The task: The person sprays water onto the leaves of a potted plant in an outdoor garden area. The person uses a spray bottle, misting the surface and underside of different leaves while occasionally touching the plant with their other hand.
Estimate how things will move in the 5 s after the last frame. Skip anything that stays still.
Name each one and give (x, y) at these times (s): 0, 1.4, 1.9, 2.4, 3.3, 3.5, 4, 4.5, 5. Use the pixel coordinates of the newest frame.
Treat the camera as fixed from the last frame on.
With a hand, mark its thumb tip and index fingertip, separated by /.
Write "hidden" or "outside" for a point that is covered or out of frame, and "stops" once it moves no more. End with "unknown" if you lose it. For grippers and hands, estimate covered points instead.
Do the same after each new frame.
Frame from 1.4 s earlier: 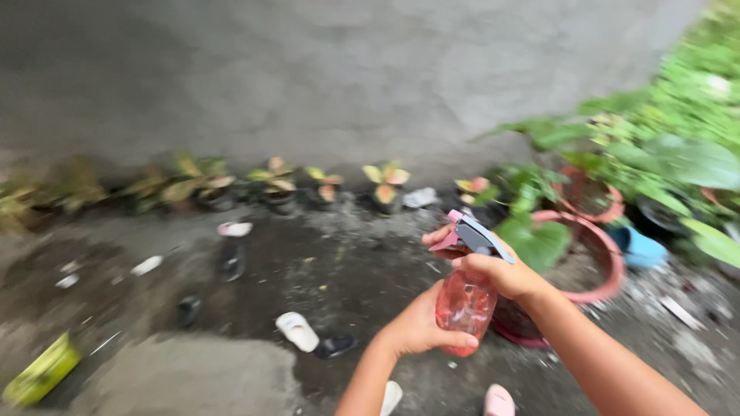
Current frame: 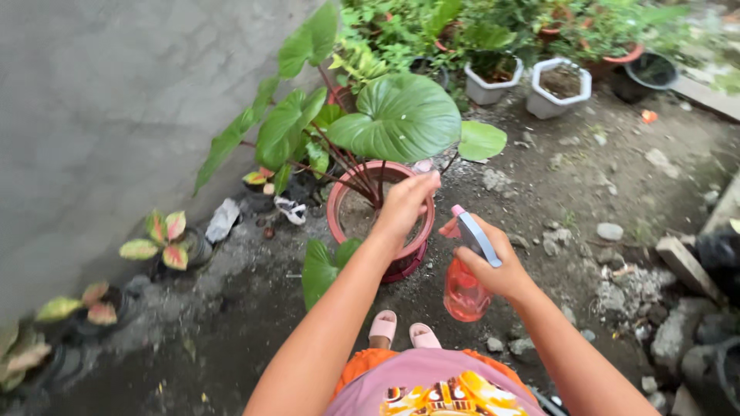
pink spray bottle: (467, 275) (499, 296) (497, 292) (494, 288) (480, 293) (481, 302) (461, 316) (423, 331) (425, 352)
left hand: (434, 178)/(441, 181) (392, 190)/(376, 169) (398, 192)/(386, 176) (399, 194)/(388, 176) (365, 198)/(363, 184) (353, 212)/(355, 200) (316, 268)/(291, 263) (341, 266)/(341, 253) (350, 247)/(344, 219)
right hand: (461, 253)/(453, 214) (489, 280)/(481, 257) (485, 276)/(475, 261) (482, 274)/(473, 259) (467, 283)/(452, 266) (459, 294)/(449, 280) (442, 316)/(427, 303) (410, 323)/(393, 304) (419, 336)/(411, 313)

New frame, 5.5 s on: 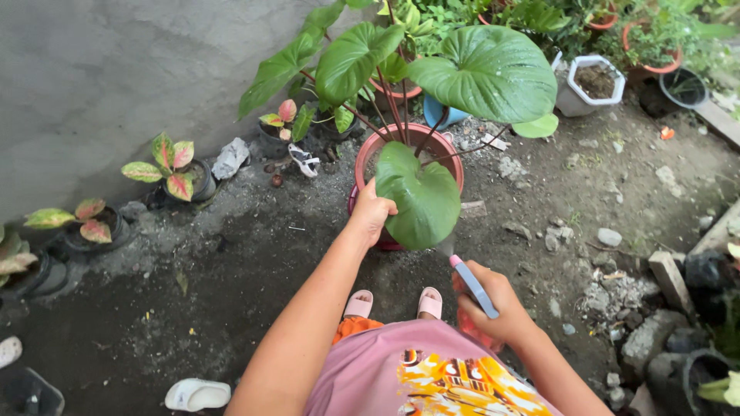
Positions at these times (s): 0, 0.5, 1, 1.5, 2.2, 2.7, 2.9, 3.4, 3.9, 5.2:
pink spray bottle: (476, 310) (503, 296) (516, 283) (529, 272) (529, 298) (514, 310) (511, 310) (494, 300) (477, 290) (463, 280)
left hand: (394, 210)/(398, 175) (390, 212)/(390, 171) (382, 207)/(372, 170) (379, 189)/(356, 178) (396, 202)/(383, 192) (356, 232)/(351, 222) (355, 235)/(350, 225) (368, 222)/(375, 226) (413, 197)/(411, 173) (387, 169)/(380, 156)
right hand: (464, 297)/(456, 282) (489, 285)/(481, 271) (503, 271)/(489, 252) (511, 257)/(502, 243) (512, 291)/(492, 273) (501, 307)/(484, 292) (495, 305)/(482, 290) (479, 294)/(466, 278) (461, 276)/(454, 261) (450, 248)/(449, 241)

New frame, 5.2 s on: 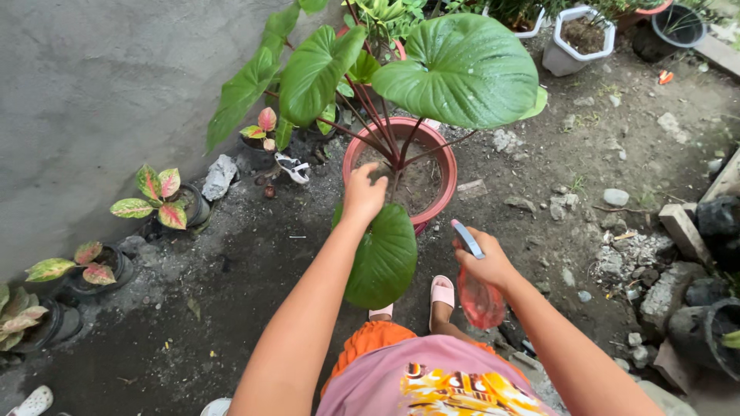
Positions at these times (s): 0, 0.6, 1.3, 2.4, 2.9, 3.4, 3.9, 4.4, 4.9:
pink spray bottle: (478, 285) (468, 287) (530, 280) (503, 266) (507, 272) (502, 282) (517, 274) (570, 229) (612, 216)
left hand: (384, 179)/(375, 165) (377, 215)/(363, 198) (363, 223)/(328, 217) (362, 242)/(329, 243) (359, 234)/(328, 235) (356, 222)/(332, 218) (392, 205)/(363, 192) (468, 160)/(455, 162) (465, 124)/(459, 132)
right hand: (459, 253)/(458, 246) (446, 257)/(445, 251) (506, 255)/(497, 247) (474, 252)/(468, 243) (480, 253)/(477, 248) (481, 255)/(479, 244) (500, 242)/(497, 235) (549, 201)/(545, 195) (590, 198)/(581, 189)

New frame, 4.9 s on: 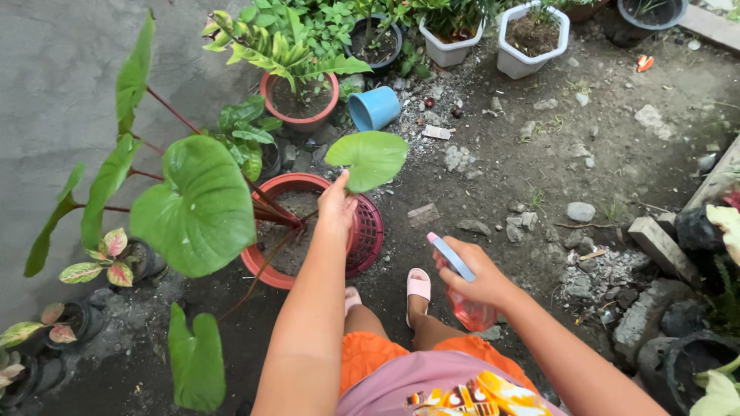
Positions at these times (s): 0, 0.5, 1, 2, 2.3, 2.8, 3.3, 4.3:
pink spray bottle: (467, 294) (476, 284) (467, 281) (444, 286) (437, 287) (404, 298) (357, 343) outside
left hand: (345, 172)/(349, 176) (359, 192)/(351, 172) (359, 202)/(348, 182) (340, 240)/(327, 229) (320, 262)/(305, 252) (304, 263)/(289, 251) (202, 268)/(193, 251) (261, 295)/(268, 278)
right hand: (443, 272)/(437, 259) (457, 267)/(449, 248) (441, 269)/(436, 258) (414, 277)/(408, 264) (403, 275)/(399, 266) (373, 284)/(369, 272) (331, 317)/(331, 305) outside

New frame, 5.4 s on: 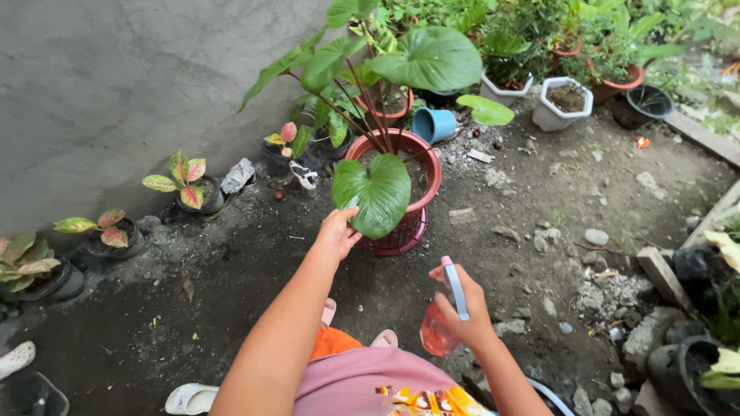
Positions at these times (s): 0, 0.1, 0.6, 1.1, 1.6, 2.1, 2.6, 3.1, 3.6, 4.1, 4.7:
pink spray bottle: (443, 317) (444, 312) (421, 271) (360, 222) (317, 216) (325, 253) (319, 239) (308, 235) (330, 251) (314, 238) (281, 205)
left hand: (355, 209)/(352, 205) (349, 209)/(348, 205) (327, 190)/(334, 193) (326, 151)/(335, 157) (340, 89)/(354, 101) (370, 150)/(367, 143) (367, 163)/(367, 157) (369, 161)/(367, 158) (368, 159)/(367, 155) (362, 151)/(362, 146) (283, 99)/(303, 111)
right hand: (442, 295)/(439, 273) (443, 286)/(441, 268) (421, 244)/(420, 232) (361, 204)/(363, 185) (322, 203)/(328, 180) (327, 239)/(334, 224) (323, 226)/(333, 208) (313, 221)/(322, 200) (340, 232)/(348, 218) (314, 224)/(320, 210) (281, 196)/(283, 178)

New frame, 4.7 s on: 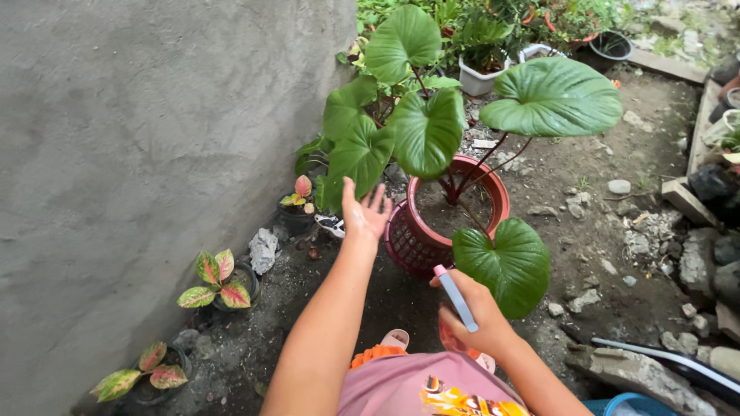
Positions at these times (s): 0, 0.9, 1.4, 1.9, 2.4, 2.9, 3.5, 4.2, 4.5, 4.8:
pink spray bottle: (457, 320) (459, 324) (461, 321) (480, 319) (504, 305) (519, 317) (510, 291) (475, 231) (434, 199) (420, 220)
left hand: (347, 181)/(361, 183) (385, 210)/(381, 208) (386, 210)/(382, 208) (388, 210)/(385, 207) (363, 191)/(375, 191) (407, 206)/(408, 202) (437, 201)/(434, 194) (370, 89)/(370, 88) (392, 77)/(389, 94) (399, 62)/(399, 69)
right hand: (449, 309)/(439, 287) (445, 313)/(441, 297) (448, 309)/(444, 290) (468, 294)/(464, 278) (501, 270)/(501, 263) (510, 285)/(506, 272) (500, 259)/(499, 254) (476, 205)/(473, 194) (440, 179)/(447, 148) (423, 203)/(437, 177)

